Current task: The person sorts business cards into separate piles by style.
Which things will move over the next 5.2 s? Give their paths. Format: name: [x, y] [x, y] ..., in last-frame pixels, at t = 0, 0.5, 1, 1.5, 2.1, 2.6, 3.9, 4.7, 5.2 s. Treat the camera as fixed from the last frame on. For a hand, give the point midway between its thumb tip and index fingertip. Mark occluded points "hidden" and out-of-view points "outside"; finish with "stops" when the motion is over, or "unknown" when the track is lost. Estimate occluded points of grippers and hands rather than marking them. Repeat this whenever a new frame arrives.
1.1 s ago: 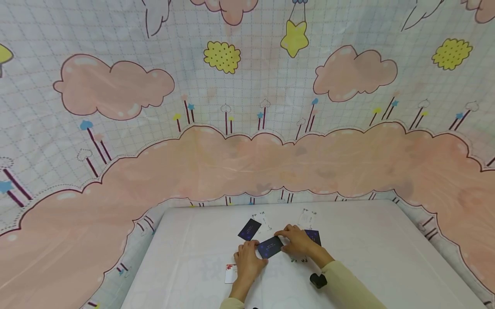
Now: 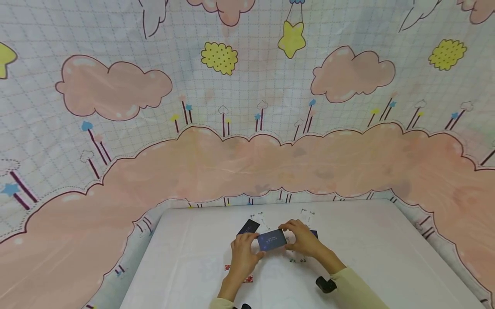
dark blue business card: [271, 240] [270, 245] [270, 252] [272, 259] stops
left hand: [257, 243] [254, 247] [255, 253] [257, 260] [256, 260] [254, 254] [240, 233] stops
right hand: [276, 237] [275, 243] [275, 252] [277, 258] [277, 258] [278, 253] [259, 223] [252, 227] [252, 227]

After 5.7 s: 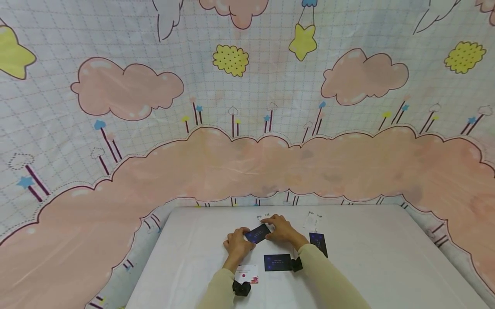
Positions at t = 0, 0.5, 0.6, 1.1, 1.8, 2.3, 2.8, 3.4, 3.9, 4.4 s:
dark blue business card: [258, 233] [258, 235] [259, 235] [262, 232] [265, 231] [270, 234] [274, 243] [276, 252] [278, 257] [277, 258]
left hand: [247, 238] [248, 238] [247, 237] [249, 235] [252, 233] [256, 237] [259, 243] [262, 253] [264, 258] [263, 259]
right hand: [258, 229] [259, 232] [259, 232] [263, 230] [268, 229] [274, 234] [278, 242] [280, 252] [282, 257] [281, 258]

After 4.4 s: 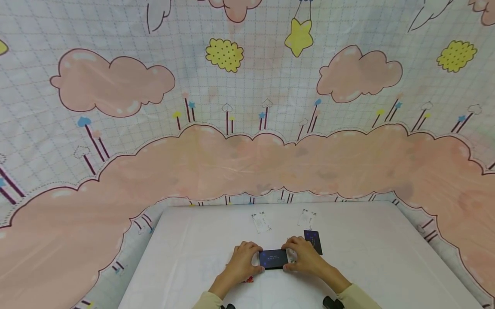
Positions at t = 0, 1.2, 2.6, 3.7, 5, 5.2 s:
left hand: [259, 260] [258, 261] [273, 246] [294, 228] [298, 233] [298, 234]
right hand: [277, 258] [277, 259] [303, 248] [315, 246] stops

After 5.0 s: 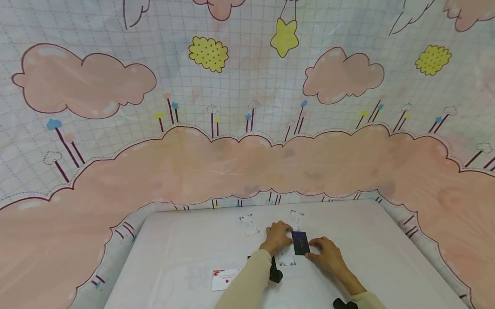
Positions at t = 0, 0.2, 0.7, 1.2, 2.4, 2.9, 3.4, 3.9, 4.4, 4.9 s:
dark blue business card: [300, 243] [301, 243] [302, 244] [301, 240] [301, 235] [297, 237] [290, 238] [287, 241] [277, 233] [271, 237]
left hand: [287, 236] [287, 237] [288, 237] [287, 232] [286, 232] [283, 229] [278, 232] [275, 237] [264, 231] [256, 236]
right hand: [303, 250] [303, 249] [305, 250] [301, 248] [298, 243] [295, 242] [290, 243] [289, 246] [282, 236] [276, 238]

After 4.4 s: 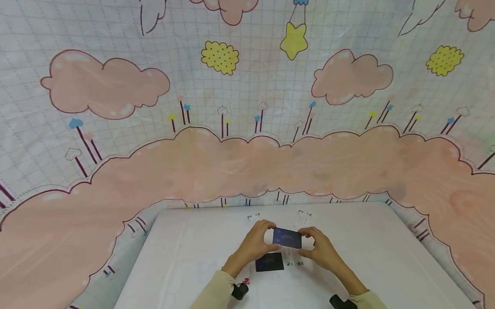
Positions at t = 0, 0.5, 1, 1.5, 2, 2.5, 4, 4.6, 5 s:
dark blue business card: [287, 238] [281, 242] [279, 252] [275, 261] [272, 261] [271, 262] [270, 266] stops
left hand: [274, 236] [266, 241] [262, 254] [259, 264] [256, 264] [255, 265] [253, 267] [252, 260] [250, 254]
right hand: [292, 241] [286, 243] [283, 252] [281, 260] [277, 261] [276, 262] [275, 264] [274, 258] [279, 251]

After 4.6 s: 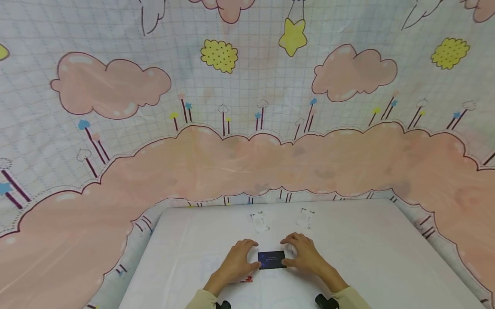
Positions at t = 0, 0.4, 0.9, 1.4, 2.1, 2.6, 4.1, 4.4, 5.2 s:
left hand: [255, 254] [252, 249] [263, 239] [278, 231] [281, 235] [281, 241] stops
right hand: [276, 252] [280, 245] [293, 244] [298, 247] [300, 256] [299, 261] [298, 258] [299, 258] [298, 252]

